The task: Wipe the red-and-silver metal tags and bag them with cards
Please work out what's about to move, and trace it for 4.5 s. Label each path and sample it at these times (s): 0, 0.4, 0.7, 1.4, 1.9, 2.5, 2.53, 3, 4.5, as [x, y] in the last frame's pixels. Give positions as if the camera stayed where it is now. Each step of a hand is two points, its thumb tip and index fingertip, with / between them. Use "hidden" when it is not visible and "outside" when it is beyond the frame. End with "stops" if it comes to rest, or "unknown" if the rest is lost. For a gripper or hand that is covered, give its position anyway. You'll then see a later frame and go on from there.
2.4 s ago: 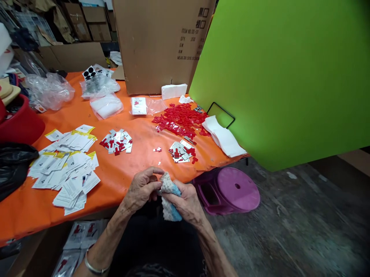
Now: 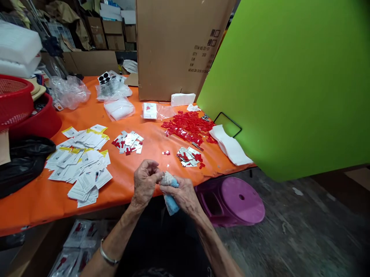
blue and white cloth: [170, 192] [179, 227] [183, 227] [212, 209] [186, 189] [168, 212] [172, 217] [169, 231] [176, 187]
red-and-silver metal tag: hidden hidden hidden [185, 148] [170, 179] [142, 170] [138, 164] hidden hidden
left hand: [160, 170]/[155, 164] [143, 141]/[145, 137] [187, 157]/[187, 151] [187, 149]/[187, 147] [166, 173]/[160, 166] [137, 163]/[131, 158] [133, 156]/[127, 152] [180, 152]/[178, 148] [173, 174]/[169, 170]
right hand: [161, 189]/[165, 190] [172, 221]/[174, 219] [178, 222]/[182, 223] [211, 197]/[205, 191] [184, 182]/[183, 184] [167, 206]/[166, 207] [169, 210]/[168, 212] [167, 230]/[170, 227] [170, 185]/[171, 181]

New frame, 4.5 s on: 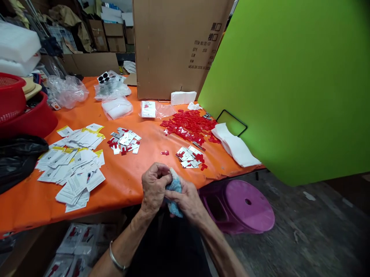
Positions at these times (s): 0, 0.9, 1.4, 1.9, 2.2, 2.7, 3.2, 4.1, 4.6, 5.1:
blue and white cloth: [174, 191] [178, 220] [187, 223] [186, 178] [181, 181] [213, 176] [204, 171] [219, 161] [220, 144] [203, 163]
red-and-silver metal tag: hidden hidden [198, 147] [183, 162] [170, 175] [121, 132] hidden hidden hidden hidden
red-and-silver metal tag: hidden hidden hidden hidden hidden hidden hidden [193, 140] [201, 132] [201, 157]
left hand: [171, 175]/[166, 171] [191, 151]/[195, 146] [196, 148]/[194, 149] [187, 175]/[181, 167] [172, 177]/[167, 170] [124, 136]/[124, 132] unknown
right hand: [167, 188]/[168, 184] [172, 219]/[171, 210] [190, 217]/[181, 211] [184, 166]/[185, 169] [185, 172]/[184, 172] [205, 176]/[205, 172] [204, 175]/[199, 168] [218, 153]/[215, 152] [217, 133]/[217, 136] unknown

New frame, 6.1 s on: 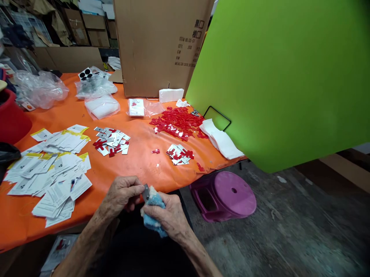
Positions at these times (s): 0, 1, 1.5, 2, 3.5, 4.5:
blue and white cloth: [154, 212] [195, 155] [207, 153] [192, 146] [190, 175] [186, 195]
red-and-silver metal tag: hidden [184, 148] [183, 138] [169, 166] [119, 130] hidden
red-and-silver metal tag: hidden hidden hidden hidden [189, 156] [177, 165]
left hand: [144, 186]/[138, 195] [181, 148]/[183, 148] [175, 139]/[177, 140] [170, 163]/[162, 155] [116, 126]/[118, 126] [184, 170]/[182, 174]
right hand: [147, 208]/[148, 211] [196, 159]/[196, 160] [204, 141]/[202, 146] [188, 137]/[189, 143] [189, 162]/[192, 168] [184, 175]/[182, 180]

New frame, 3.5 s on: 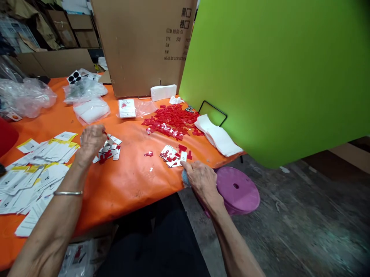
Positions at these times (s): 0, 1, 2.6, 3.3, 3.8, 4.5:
blue and white cloth: [186, 178] [179, 204] [187, 180] [194, 179] [173, 186] [155, 203]
red-and-silver metal tag: [183, 158] [167, 170] hidden hidden hidden hidden
red-and-silver metal tag: hidden hidden hidden [175, 174] [155, 183] hidden
left hand: [103, 132]/[106, 131] [175, 177]/[174, 180] [105, 138]/[102, 133] [167, 171]/[167, 170] [151, 187]/[148, 178] [149, 202]/[146, 194]
right hand: [183, 164]/[187, 171] [175, 182]/[174, 186] [181, 166]/[178, 161] [179, 169]/[181, 171] [174, 170]/[170, 179] [151, 189]/[154, 200]

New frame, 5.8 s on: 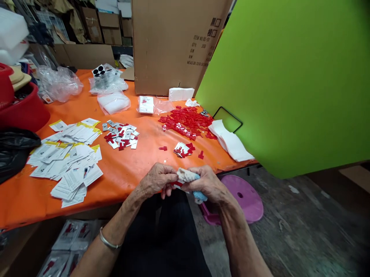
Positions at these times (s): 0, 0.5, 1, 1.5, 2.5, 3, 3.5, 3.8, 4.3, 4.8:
blue and white cloth: [193, 183] [178, 184] [175, 179] [193, 168] [190, 169] [190, 171] [193, 165] [195, 161] [197, 161] [199, 163]
red-and-silver metal tag: [178, 183] [184, 182] [151, 152] [127, 130] hidden hidden hidden hidden hidden hidden
left hand: [181, 177]/[179, 180] [176, 182]/[174, 173] [168, 184]/[163, 174] [126, 134]/[125, 132] [182, 146]/[185, 140] [183, 138]/[179, 135] [190, 138]/[183, 139] [179, 135]/[175, 137] [178, 149]/[175, 145] [179, 153]/[175, 148]
right hand: [183, 184]/[186, 180] [169, 180]/[173, 198] [174, 181]/[175, 170] [196, 156]/[192, 164] [190, 157]/[190, 168] [190, 155]/[188, 164] unknown

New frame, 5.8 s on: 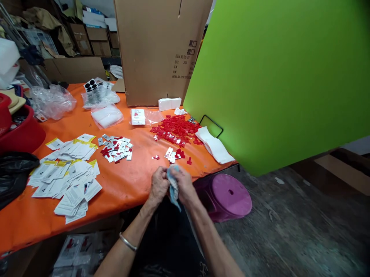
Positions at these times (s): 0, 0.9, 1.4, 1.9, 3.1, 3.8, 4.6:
blue and white cloth: [173, 185] [181, 175] [182, 175] [181, 176] [185, 171] [158, 188] [186, 186]
red-and-silver metal tag: hidden hidden hidden [167, 151] [136, 169] [149, 183] [166, 203]
left hand: [172, 180]/[166, 172] [169, 151]/[170, 146] unknown
right hand: [177, 165]/[177, 170] [179, 164]/[181, 164] [179, 165]/[181, 165] [175, 159]/[178, 164] [178, 156]/[186, 162] [150, 179]/[154, 183] [182, 170]/[181, 174]

